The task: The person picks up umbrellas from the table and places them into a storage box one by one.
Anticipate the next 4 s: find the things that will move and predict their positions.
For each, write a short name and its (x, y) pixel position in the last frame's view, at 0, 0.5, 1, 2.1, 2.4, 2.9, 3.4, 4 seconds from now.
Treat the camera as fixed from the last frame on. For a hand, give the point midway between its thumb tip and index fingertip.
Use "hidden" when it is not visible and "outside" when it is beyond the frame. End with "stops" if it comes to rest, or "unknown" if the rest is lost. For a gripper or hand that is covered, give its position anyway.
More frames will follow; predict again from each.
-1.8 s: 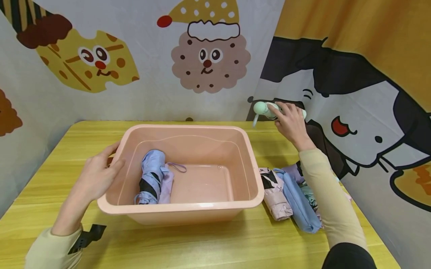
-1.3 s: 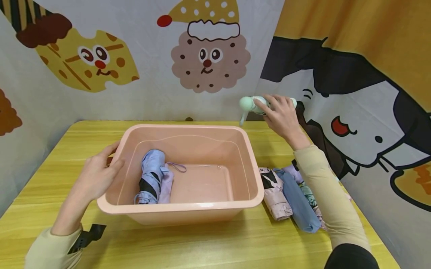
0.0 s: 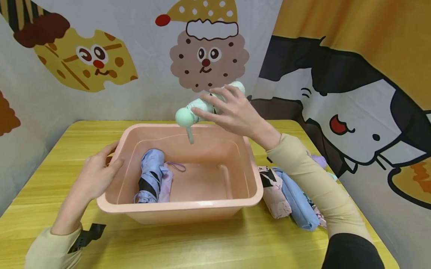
mint green folded umbrella: (209, 102) (186, 117) (170, 134) (147, 166) (143, 167) (141, 170) stops
right hand: (202, 109) (175, 128) (158, 151) (146, 180) (140, 181) (141, 178) (152, 156) (198, 126)

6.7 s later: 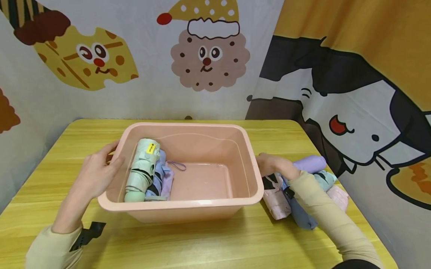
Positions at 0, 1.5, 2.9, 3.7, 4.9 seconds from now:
pink and black folded umbrella: (275, 194) (265, 150) (255, 114) (219, 119) (173, 156)
right hand: (254, 174) (262, 150) (250, 114) (211, 118) (164, 153)

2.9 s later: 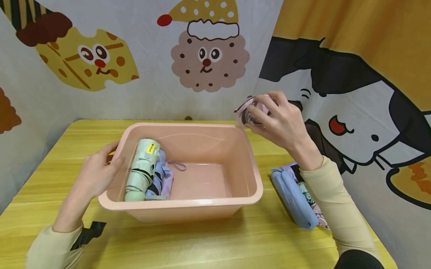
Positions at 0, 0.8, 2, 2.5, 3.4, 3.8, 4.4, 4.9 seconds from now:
pink and black folded umbrella: (253, 112) (217, 117) (172, 154) (175, 170) (176, 176) (181, 190) (196, 181) (196, 181)
right hand: (249, 114) (210, 118) (164, 152) (164, 165) (171, 176) (169, 187) (177, 175) (200, 149)

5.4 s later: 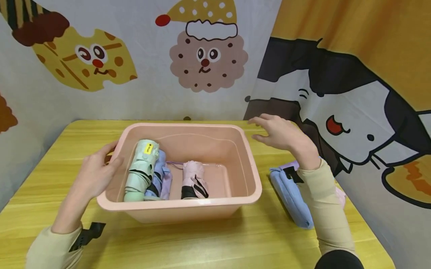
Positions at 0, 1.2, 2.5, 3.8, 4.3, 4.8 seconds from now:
lavender umbrella in sleeve: (292, 167) (292, 167) (294, 162) (289, 146) (284, 131) (283, 119)
right hand: (252, 132) (296, 166) (292, 167) (286, 151) (282, 140) (277, 131)

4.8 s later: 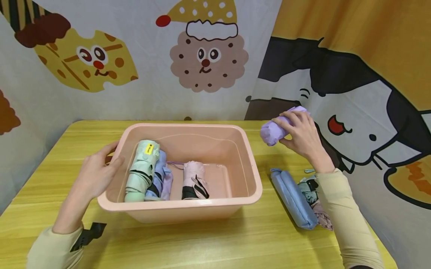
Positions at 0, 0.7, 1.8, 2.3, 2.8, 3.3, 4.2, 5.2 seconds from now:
lavender umbrella in sleeve: (284, 125) (277, 117) (251, 111) (231, 114) (212, 121) (188, 129) (158, 141) (156, 165)
right hand: (278, 131) (269, 123) (241, 118) (221, 123) (204, 131) (183, 142) (153, 155) (152, 176)

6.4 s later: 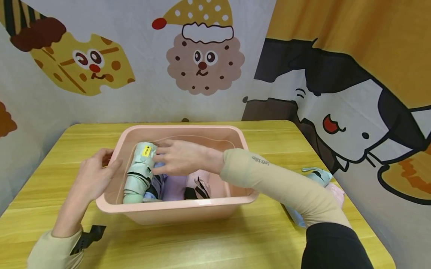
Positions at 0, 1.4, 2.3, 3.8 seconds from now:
blue umbrella in sleeve: (295, 215) (295, 215) (295, 215) (296, 196)
right hand: (158, 171) (239, 135) (270, 173) (270, 175)

